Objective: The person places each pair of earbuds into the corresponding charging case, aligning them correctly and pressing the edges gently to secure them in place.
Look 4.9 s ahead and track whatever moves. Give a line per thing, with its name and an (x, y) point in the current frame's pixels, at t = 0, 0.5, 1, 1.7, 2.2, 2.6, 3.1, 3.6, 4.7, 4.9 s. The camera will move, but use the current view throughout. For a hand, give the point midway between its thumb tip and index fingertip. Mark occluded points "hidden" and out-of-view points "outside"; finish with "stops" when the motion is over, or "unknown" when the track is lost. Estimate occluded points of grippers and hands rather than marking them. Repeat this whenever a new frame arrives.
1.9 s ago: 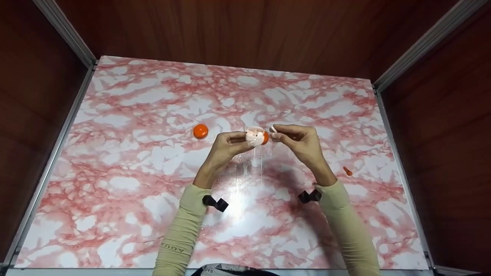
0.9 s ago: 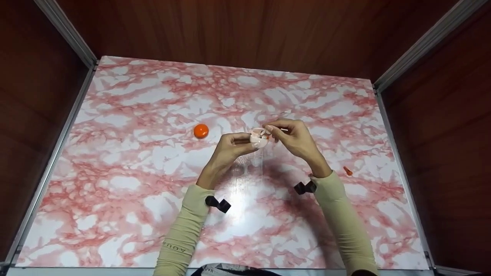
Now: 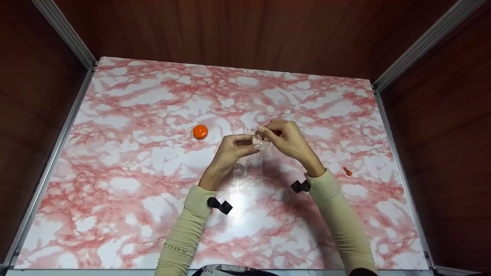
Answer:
white round charging case: (259, 142) (260, 141) (257, 142) (255, 141) (259, 138) (257, 138) (257, 138) (254, 138) (236, 131) (233, 132)
left hand: (263, 141) (264, 141) (263, 142) (263, 141) (259, 139) (259, 138) (259, 137) (256, 137) (236, 126) (233, 127)
right hand: (263, 132) (265, 132) (261, 135) (259, 135) (270, 126) (268, 127) (266, 129) (262, 132) (244, 126) (241, 127)

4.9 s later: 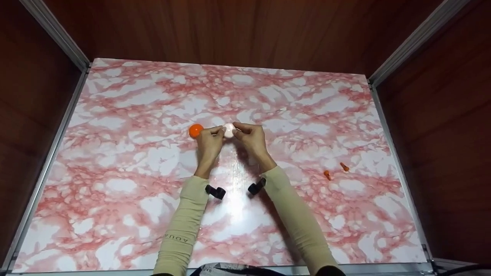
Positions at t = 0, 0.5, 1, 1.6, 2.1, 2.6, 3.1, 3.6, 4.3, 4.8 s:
left hand: (229, 125) (228, 128) (226, 127) (228, 130) (228, 122) (243, 128) (254, 132) (257, 136) (256, 129) (255, 129)
right hand: (237, 125) (235, 125) (234, 126) (234, 126) (252, 116) (272, 121) (269, 126) (266, 129) stops

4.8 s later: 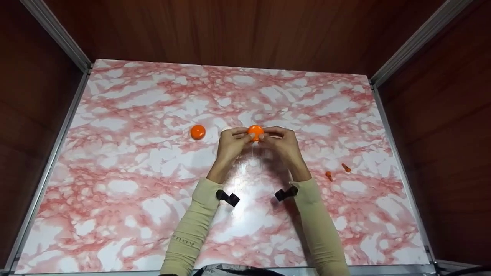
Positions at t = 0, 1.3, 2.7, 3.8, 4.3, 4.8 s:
left hand: (257, 130) (262, 136) (262, 139) (258, 137) stops
right hand: (264, 131) (264, 131) (267, 126) (313, 140) (322, 160) (332, 175)

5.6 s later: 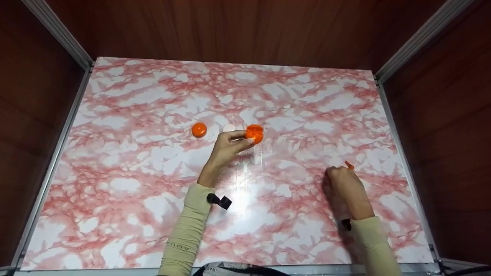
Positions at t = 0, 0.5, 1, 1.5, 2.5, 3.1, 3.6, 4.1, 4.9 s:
orange earbud: hidden hidden (293, 158) (284, 143) (265, 130) (259, 131) hidden hidden hidden
right hand: (340, 173) (324, 167) (300, 155) (290, 142) (270, 127) (264, 132) stops

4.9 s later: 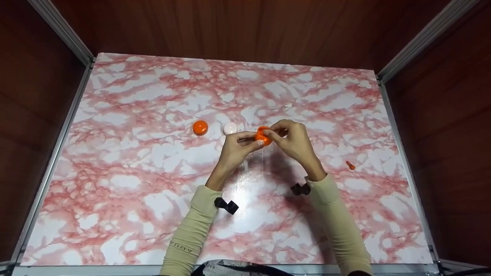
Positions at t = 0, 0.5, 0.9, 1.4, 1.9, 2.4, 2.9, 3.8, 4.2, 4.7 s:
orange round charging case: (263, 136) (263, 136) (263, 136) (260, 134) stops
left hand: (267, 136) (266, 135) (265, 135) (262, 134) (260, 134) stops
right hand: (269, 130) (276, 133) (279, 127) (309, 123) (338, 138) (347, 158) (353, 165) (351, 166) (339, 159) (320, 149)

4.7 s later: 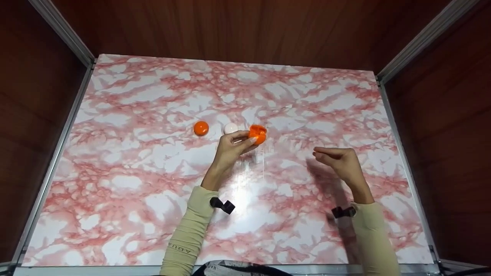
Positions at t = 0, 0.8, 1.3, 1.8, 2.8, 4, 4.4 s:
orange round charging case: (258, 134) (262, 136) stops
orange earbud: hidden (279, 143) (277, 141) (274, 135) (269, 133) hidden hidden
left hand: (258, 134) (263, 136) (265, 137) (265, 136) (270, 139) stops
right hand: (320, 149) (284, 137) (282, 133) (279, 132) (271, 130) (267, 133) (267, 134)

